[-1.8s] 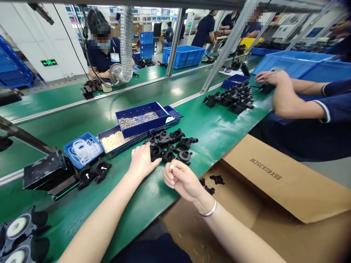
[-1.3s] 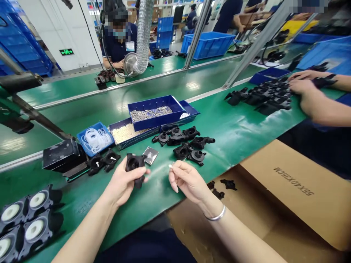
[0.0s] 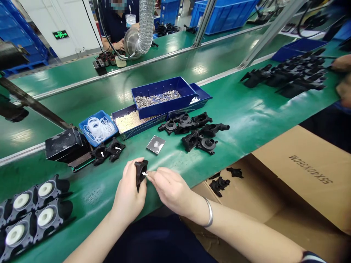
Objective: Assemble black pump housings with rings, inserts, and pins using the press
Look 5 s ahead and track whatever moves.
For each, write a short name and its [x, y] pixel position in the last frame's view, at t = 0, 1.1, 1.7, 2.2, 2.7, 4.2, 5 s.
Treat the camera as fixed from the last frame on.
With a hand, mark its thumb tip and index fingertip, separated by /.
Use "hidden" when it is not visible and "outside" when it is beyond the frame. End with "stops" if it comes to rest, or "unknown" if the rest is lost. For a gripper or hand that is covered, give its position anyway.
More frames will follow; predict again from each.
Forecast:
black pump housing: [140, 172] [145, 133] [157, 139] [113, 161] hidden [117, 163] [117, 163]
small white pin: [145, 174] [154, 136] [135, 157] [123, 171] hidden hidden [118, 161]
small white pin: hidden hidden hidden hidden hidden [183, 135] [152, 174]
left hand: [142, 178]/[145, 162] [145, 136]/[143, 122] [157, 150]/[161, 138] [119, 164]/[120, 153] [118, 136]/[120, 132] [145, 154]/[143, 153] [151, 179]/[148, 178]
right hand: [153, 180]/[146, 180] [179, 148]/[173, 150] [181, 153]/[177, 162] [189, 125]/[185, 134] unknown

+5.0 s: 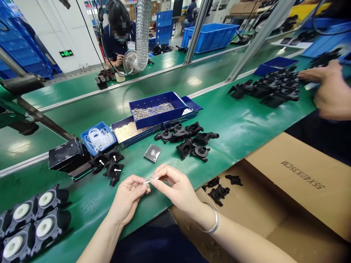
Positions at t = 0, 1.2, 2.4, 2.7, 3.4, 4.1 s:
black pump housing: [185, 149] [181, 156] [140, 184] [141, 183] [140, 172] [156, 137]
small white pin: [149, 181] [177, 147] [145, 186] [144, 186] [144, 174] hidden
left hand: [148, 186]/[145, 185] [168, 187]/[161, 162] [132, 174]/[144, 168] [135, 177]/[143, 171] [147, 183]/[142, 158] [159, 140]/[158, 128]
right hand: [152, 181]/[155, 182] [179, 147]/[179, 152] [149, 189]/[148, 195] [149, 193]/[148, 198] [148, 174]/[149, 181] [179, 157]/[175, 163]

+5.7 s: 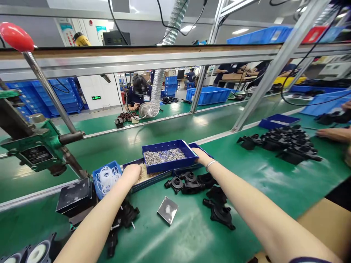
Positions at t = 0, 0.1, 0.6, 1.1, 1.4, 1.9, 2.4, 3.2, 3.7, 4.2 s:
black pump housing: [221, 215] [221, 215] [221, 215] [221, 215] [221, 215] [221, 215] [221, 215] [204, 222] [198, 248] [173, 247]
small white pin: hidden hidden [200, 143] [180, 237] [174, 243] [173, 246] [181, 243] [212, 223] [220, 227] [197, 231]
left hand: [144, 175]/[140, 170] [144, 175]/[142, 170] [137, 164]/[136, 167] [168, 239]/[165, 237] [168, 241]/[167, 242] [168, 240]/[166, 243] [180, 241]/[174, 237] outside/[200, 217] outside/[201, 245] [178, 247]/[179, 232]
right hand: [184, 153]/[184, 149] [184, 153]/[184, 150] [199, 139]/[202, 143] [186, 237]/[185, 236] [180, 247]/[183, 246] [179, 252]/[179, 259] [186, 253]/[183, 255] [217, 227]/[217, 235] [221, 239]/[221, 240] [202, 239]/[199, 241]

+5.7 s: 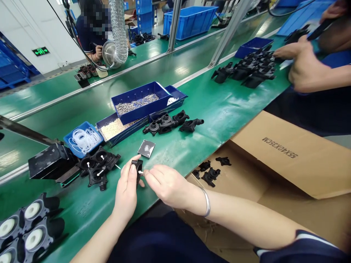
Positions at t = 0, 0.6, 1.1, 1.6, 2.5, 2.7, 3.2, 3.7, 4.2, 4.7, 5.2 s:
black pump housing: [137, 170] [140, 166] [124, 132] [144, 144] hidden hidden [107, 168] stops
small white pin: [141, 172] [143, 166] [135, 134] hidden hidden hidden [107, 170] stops
small white pin: hidden hidden hidden hidden hidden hidden hidden [171, 109] [151, 164] [147, 167] [145, 169]
left hand: [135, 165]/[139, 157] [141, 155]/[143, 151] [132, 130]/[129, 118] [148, 148]/[149, 135] [120, 130]/[116, 127] [119, 129]/[116, 126] [131, 151]/[131, 158] [142, 163]/[143, 164] [144, 166]/[145, 167] [146, 169]/[144, 167] [145, 171]/[142, 169]
right hand: [147, 179]/[147, 182] [147, 168]/[148, 172] [171, 148]/[168, 152] [171, 151]/[172, 160] [157, 105]/[156, 101] [157, 106]/[155, 103] [157, 99]/[157, 96] [169, 110]/[170, 109] [152, 161]/[152, 162] [151, 166]/[156, 168] [147, 174]/[150, 176]

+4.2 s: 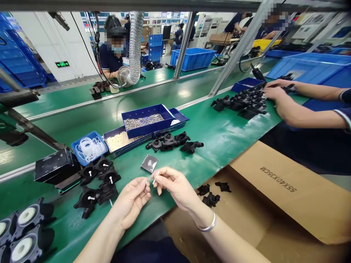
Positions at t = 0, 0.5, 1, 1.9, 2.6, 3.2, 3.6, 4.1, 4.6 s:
black pump housing: [167, 145] [167, 145] [167, 145] [144, 173] [137, 180] [136, 178] [136, 175] [137, 172] [140, 167]
small white pin: [154, 180] [150, 182] [148, 184] [161, 173] [141, 180] [140, 180] [140, 180] [141, 177] hidden
left hand: [147, 181]/[147, 182] [148, 183]/[146, 181] [147, 185]/[145, 184] [137, 168]/[142, 158] [127, 171]/[140, 167] [126, 173]/[135, 164] [133, 176]/[137, 166] [137, 174]/[139, 164] [141, 169]/[141, 157]
right hand: [156, 176]/[155, 178] [154, 181]/[159, 184] [149, 189]/[152, 192] [163, 177]/[163, 178] [147, 184]/[145, 188] [143, 181]/[146, 192] [142, 181]/[146, 193] [143, 177]/[143, 186] [146, 173]/[145, 181]

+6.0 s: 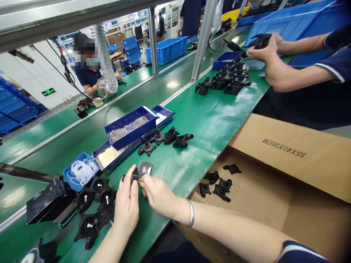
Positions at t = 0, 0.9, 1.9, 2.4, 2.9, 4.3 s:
black pump housing: [133, 176] [126, 160] [117, 192] [115, 185] stops
left hand: [134, 182]/[134, 167] [136, 163]/[133, 148] [124, 191]/[124, 184] [113, 160]/[110, 159] [113, 158]/[110, 154] [133, 197]/[133, 198]
right hand: [143, 185]/[143, 191] [166, 154]/[164, 163] [165, 141]/[164, 149] [150, 122]/[150, 118] [151, 122]/[151, 119] [140, 197]/[140, 194]

